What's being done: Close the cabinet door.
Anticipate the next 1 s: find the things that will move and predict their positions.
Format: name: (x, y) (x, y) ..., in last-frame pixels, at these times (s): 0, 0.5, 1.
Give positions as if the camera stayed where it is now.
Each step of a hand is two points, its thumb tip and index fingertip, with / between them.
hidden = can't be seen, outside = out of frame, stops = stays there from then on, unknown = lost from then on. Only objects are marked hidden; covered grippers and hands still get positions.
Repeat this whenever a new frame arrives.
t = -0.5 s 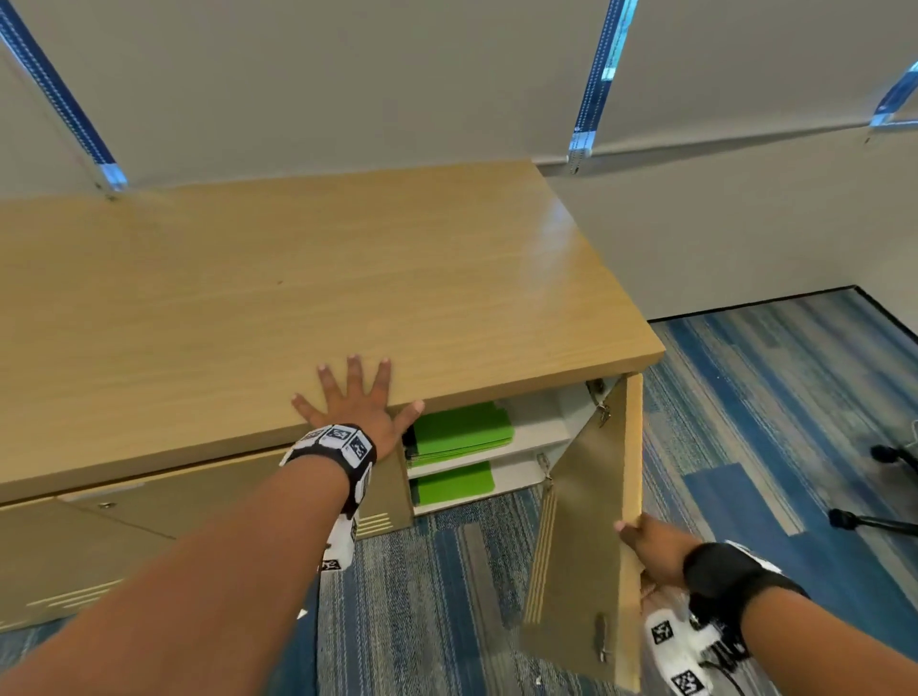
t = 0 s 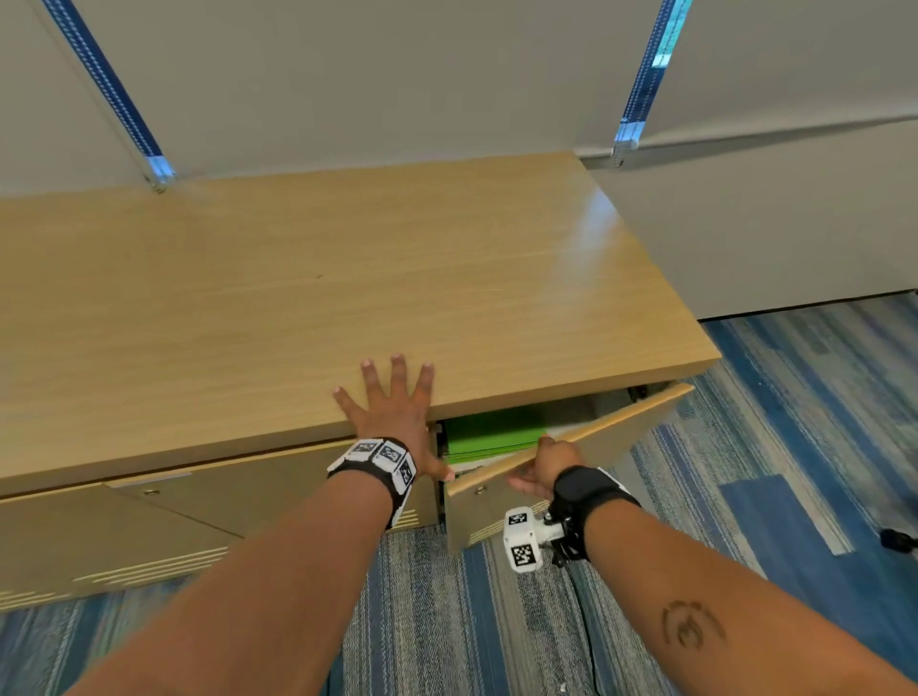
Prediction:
left hand: (458, 477)/(426, 361) (438, 425)/(428, 374) (456, 433)/(432, 375)
right hand: (536, 437)/(527, 446) (529, 420)/(523, 418) (520, 417)/(532, 436)

